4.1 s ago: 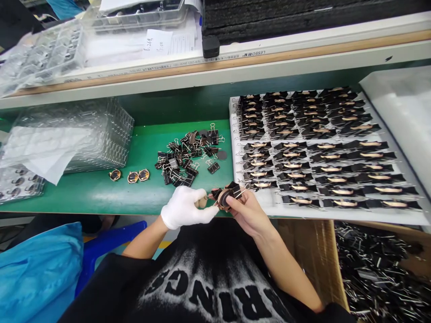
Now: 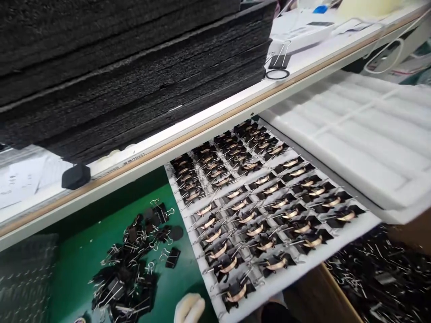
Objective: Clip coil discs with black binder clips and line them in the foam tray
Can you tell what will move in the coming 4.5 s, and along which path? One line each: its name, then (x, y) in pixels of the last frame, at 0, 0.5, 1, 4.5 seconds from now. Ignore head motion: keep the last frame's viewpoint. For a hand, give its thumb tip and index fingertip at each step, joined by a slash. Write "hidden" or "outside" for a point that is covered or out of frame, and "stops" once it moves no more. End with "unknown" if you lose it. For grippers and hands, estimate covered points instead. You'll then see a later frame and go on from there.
white foam tray filled with clipped discs: (259, 211) (259, 211) (257, 189) hidden

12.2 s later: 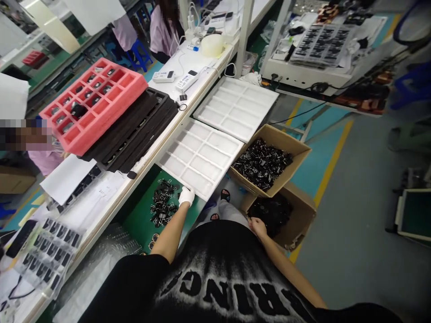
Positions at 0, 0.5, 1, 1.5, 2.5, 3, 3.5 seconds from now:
white foam compartment tray: (199, 155) (274, 184) stops
handful of black discs: hidden hidden hidden hidden (268, 201) (275, 203) (297, 215)
left hand: (194, 187)/(189, 186) (213, 201)/(208, 190) (263, 229)/(263, 223) (257, 228)/(254, 228) (267, 196)/(265, 194) unknown
right hand: (246, 216)/(248, 216) (268, 284)/(271, 286) (263, 230)/(265, 228) (262, 235)/(260, 233) (274, 202)/(277, 202) (276, 201)/(279, 201) (297, 212)/(302, 210)

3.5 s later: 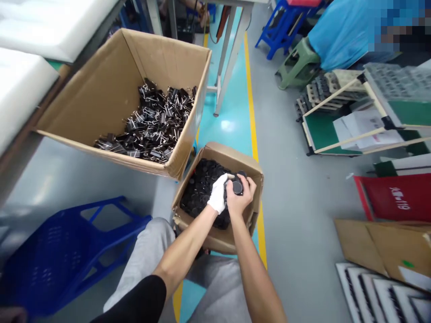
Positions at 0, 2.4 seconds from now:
handful of black discs: (235, 186) outside
right hand: (231, 181)/(237, 175) outside

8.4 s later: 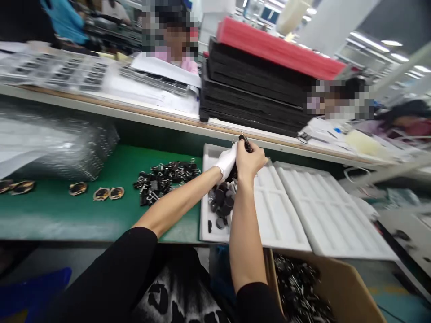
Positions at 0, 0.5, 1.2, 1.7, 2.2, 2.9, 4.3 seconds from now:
handful of black binder clips: (244, 145) (192, 172) (182, 180) stops
rose-gold rimmed coil disc: (116, 193) (116, 193) (116, 193) (116, 193) (116, 193) (125, 188) (191, 201)
left hand: (233, 139)/(237, 149) (187, 164)/(192, 166) (174, 159)/(182, 154) (150, 157)/(154, 152) (145, 165)/(152, 163) (131, 194)/(129, 183) (195, 205)/(192, 195)
right hand: (243, 141)/(243, 142) (192, 165)/(195, 162) (197, 190)/(197, 174) (171, 233)/(161, 226) (169, 232)/(161, 223) (183, 245)/(175, 237) (196, 201)/(197, 192)

